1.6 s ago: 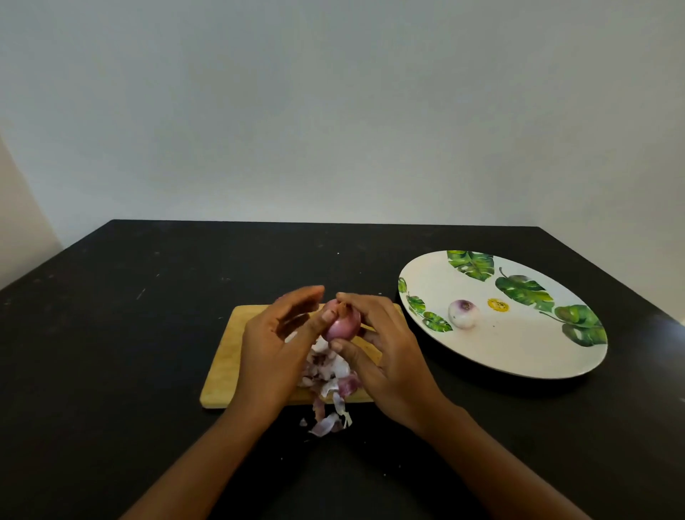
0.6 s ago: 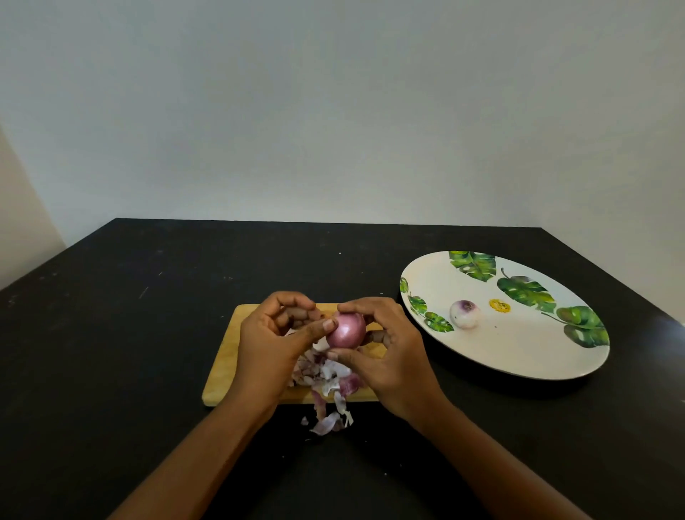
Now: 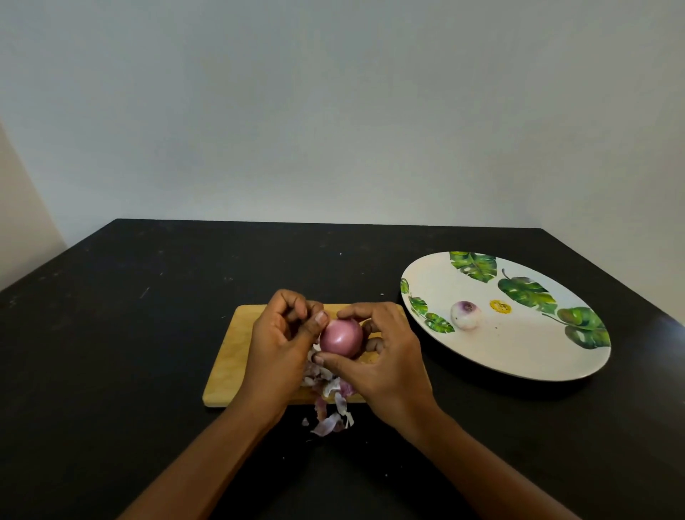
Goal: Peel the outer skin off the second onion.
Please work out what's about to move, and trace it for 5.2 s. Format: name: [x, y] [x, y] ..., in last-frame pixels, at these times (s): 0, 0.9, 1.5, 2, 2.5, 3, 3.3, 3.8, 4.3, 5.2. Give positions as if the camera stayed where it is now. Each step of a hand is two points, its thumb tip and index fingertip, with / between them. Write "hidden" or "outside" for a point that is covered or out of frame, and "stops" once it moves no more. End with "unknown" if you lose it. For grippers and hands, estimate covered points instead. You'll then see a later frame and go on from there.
red onion: [341, 338] [376, 301] [363, 313] [363, 319] [348, 328] [348, 334] [341, 334] [365, 311] [349, 320] [345, 326]
left hand: [323, 315]/[307, 320] [307, 304]/[310, 293] [291, 295]/[306, 297] [294, 292]/[312, 323] [329, 321]/[330, 311] [327, 319]/[331, 320] [322, 317]/[324, 315] [311, 306]/[314, 305] [320, 312]/[325, 294] [331, 317]/[329, 320]
right hand: [313, 356]/[338, 313] [363, 307]/[377, 278] [346, 327]/[362, 291] [335, 338]/[359, 296] [328, 345]/[341, 309] [331, 345]/[339, 315] [316, 350]/[339, 315] [361, 315]/[367, 296] [344, 332]/[348, 299] [334, 342]/[343, 308]

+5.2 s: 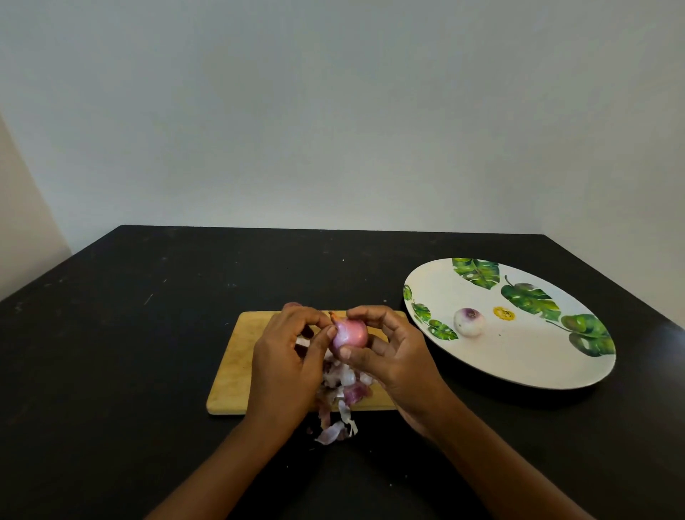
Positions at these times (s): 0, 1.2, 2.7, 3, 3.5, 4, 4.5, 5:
left hand: [335, 325]/[333, 328] [327, 325]/[337, 311] [326, 322]/[334, 313] [323, 329]/[331, 321] [324, 328]/[333, 319] [328, 333]/[323, 340] [313, 331]/[316, 338] [329, 333]/[321, 341]
right hand: [337, 351]/[347, 316] [368, 319]/[357, 307] [355, 328]/[344, 312] [346, 333]/[339, 314] [353, 326]/[344, 310] [346, 335]/[339, 315] [349, 332]/[333, 318] [370, 315]/[355, 304]

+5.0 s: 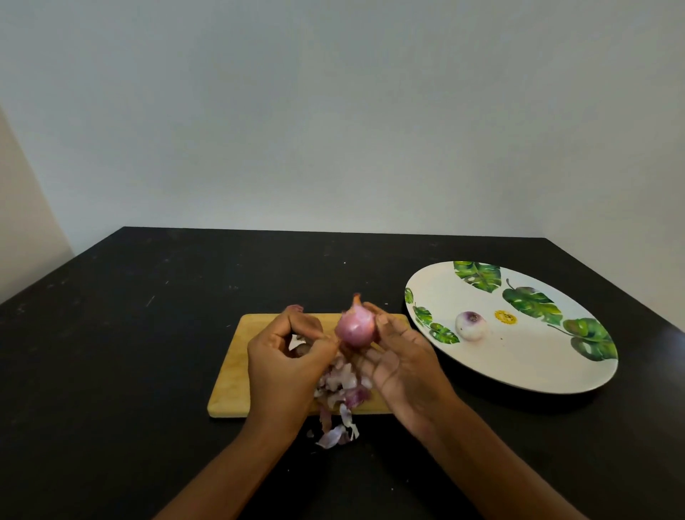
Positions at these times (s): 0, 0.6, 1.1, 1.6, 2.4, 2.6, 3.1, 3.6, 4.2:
red onion: [356, 327] [355, 343] [369, 349] [365, 343] [360, 337] [374, 328] [370, 342] [370, 351] [373, 331]
left hand: [331, 335]/[322, 344] [336, 326]/[332, 308] [350, 339]/[358, 322] [342, 335]/[353, 321] [335, 334]/[338, 333] [334, 327]/[339, 327] [354, 338]/[336, 288] [351, 344]/[331, 324] [330, 326]/[321, 323]
right hand: [371, 318]/[356, 306] [366, 319]/[345, 313] [376, 307]/[343, 328] [361, 322]/[339, 333] [347, 348]/[350, 314] [363, 333]/[364, 308] [377, 304]/[340, 335] [371, 309]/[339, 357] [366, 331]/[363, 309]

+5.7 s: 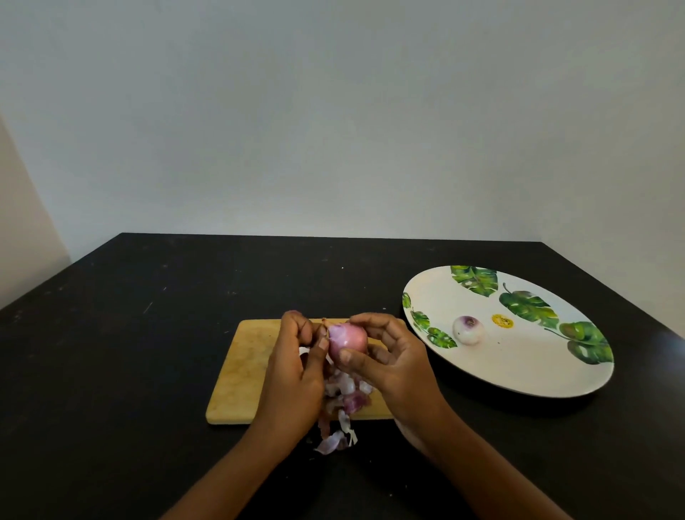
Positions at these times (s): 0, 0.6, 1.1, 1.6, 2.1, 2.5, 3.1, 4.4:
red onion: [348, 342] [367, 330] [356, 339] [359, 336] [356, 340] [351, 345] stops
left hand: [324, 330]/[318, 344] [335, 341]/[338, 319] [339, 340]/[336, 322] [323, 335]/[313, 307] [362, 364]/[346, 301] [346, 367]/[350, 309] [355, 368]/[355, 331] [349, 363]/[346, 315]
right hand: [335, 353]/[349, 321] [371, 326]/[367, 306] [362, 330]/[352, 320] [370, 326]/[355, 315] [370, 332]/[348, 317] [361, 336]/[344, 322] stops

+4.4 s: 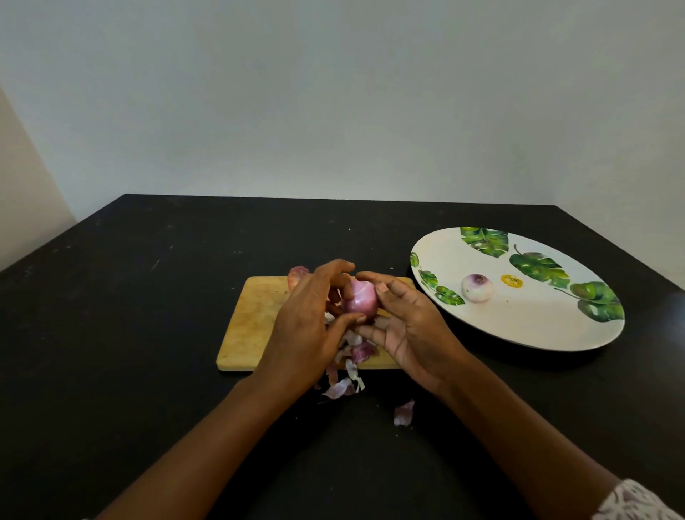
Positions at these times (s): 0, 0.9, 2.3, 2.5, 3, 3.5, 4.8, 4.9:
left hand: [357, 314]/[354, 263] [360, 321]/[351, 261] [365, 307]/[353, 263] [350, 304]/[347, 263] [345, 291]/[334, 272] [327, 287]/[322, 294] [351, 285]/[340, 264] [348, 282]/[339, 265]
right hand: [373, 286]/[355, 277] [367, 290]/[350, 279] [349, 308]/[358, 271] [370, 282]/[360, 266] [347, 311]/[366, 268] [341, 312]/[357, 272] [348, 311]/[366, 274] [350, 310]/[369, 274]

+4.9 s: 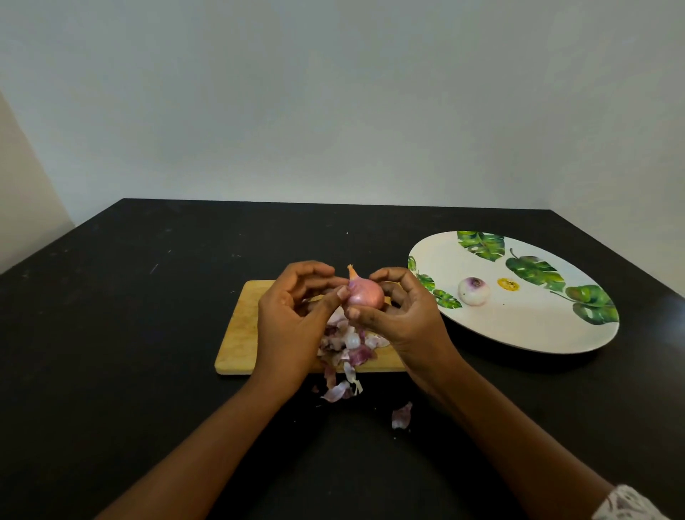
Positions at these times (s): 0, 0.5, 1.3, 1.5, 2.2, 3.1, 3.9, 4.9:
red onion: [364, 297] [372, 290] [362, 304] [360, 310] [366, 301] [391, 283] [363, 300] [367, 300]
left hand: [347, 286]/[337, 270] [348, 293]/[341, 269] [370, 321]/[359, 269] [371, 326]/[363, 283] [352, 301]/[343, 261] [336, 295]/[336, 266] [362, 317]/[356, 266] [362, 310]/[350, 254]
right hand: [348, 314]/[367, 278] [385, 270]/[377, 271] [374, 289]/[352, 275] [371, 292]/[349, 281] [379, 286]/[359, 277] [404, 272]/[386, 261] [373, 287]/[361, 272] [379, 285]/[368, 270]

